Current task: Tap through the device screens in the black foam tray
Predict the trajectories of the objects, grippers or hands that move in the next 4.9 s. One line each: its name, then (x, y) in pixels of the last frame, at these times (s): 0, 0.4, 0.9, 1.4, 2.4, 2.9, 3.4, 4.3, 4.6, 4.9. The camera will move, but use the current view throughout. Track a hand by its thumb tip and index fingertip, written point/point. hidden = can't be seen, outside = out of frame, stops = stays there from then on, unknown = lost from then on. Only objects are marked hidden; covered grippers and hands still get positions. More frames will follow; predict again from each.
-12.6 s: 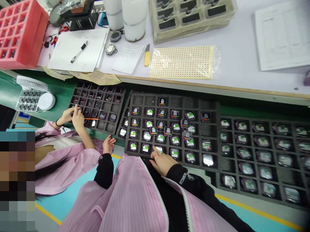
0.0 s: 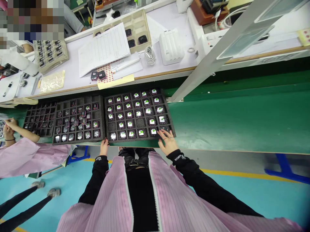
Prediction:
right hand: (160, 140)/(157, 130) (155, 140)/(153, 131) (143, 142)/(140, 133) (140, 142)/(137, 134) (124, 146)/(121, 137) (131, 140)/(129, 132) (131, 133)/(129, 126) (126, 132)/(125, 125) (147, 128)/(146, 122) (152, 128)/(152, 120)

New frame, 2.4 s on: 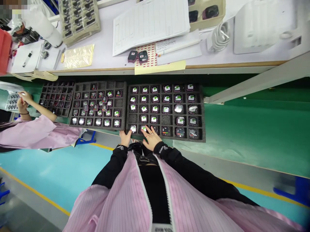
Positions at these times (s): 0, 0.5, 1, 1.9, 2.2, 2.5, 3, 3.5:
right hand: (144, 140)/(142, 129) (153, 134)/(151, 125) (153, 128)/(152, 120) (148, 125)/(147, 117) (173, 125)/(173, 118) (180, 126)/(181, 118) (188, 128)/(191, 121) (191, 125)/(192, 118)

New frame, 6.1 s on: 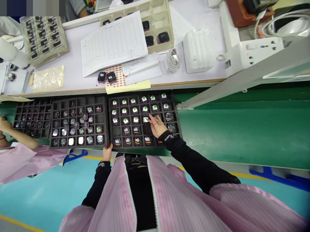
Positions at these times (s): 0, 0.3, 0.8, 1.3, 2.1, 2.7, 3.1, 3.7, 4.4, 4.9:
right hand: (152, 125)/(149, 113) (149, 124)/(146, 113) (146, 125)/(143, 115) (137, 127)/(134, 121) (129, 128)/(126, 123) (121, 125)/(117, 119) (117, 126)/(114, 120) (117, 129)/(113, 125) (117, 120)/(112, 113) (123, 118)/(119, 110)

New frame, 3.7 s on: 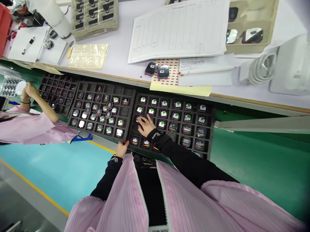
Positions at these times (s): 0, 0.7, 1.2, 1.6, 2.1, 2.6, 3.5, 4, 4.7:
right hand: (139, 126)/(136, 120) (141, 117)/(138, 107) (149, 116)/(147, 107) (150, 118)/(149, 110) (141, 115)/(138, 109) (151, 118)/(148, 109) (173, 122)/(175, 113) (172, 122)/(173, 113) (162, 131)/(159, 121)

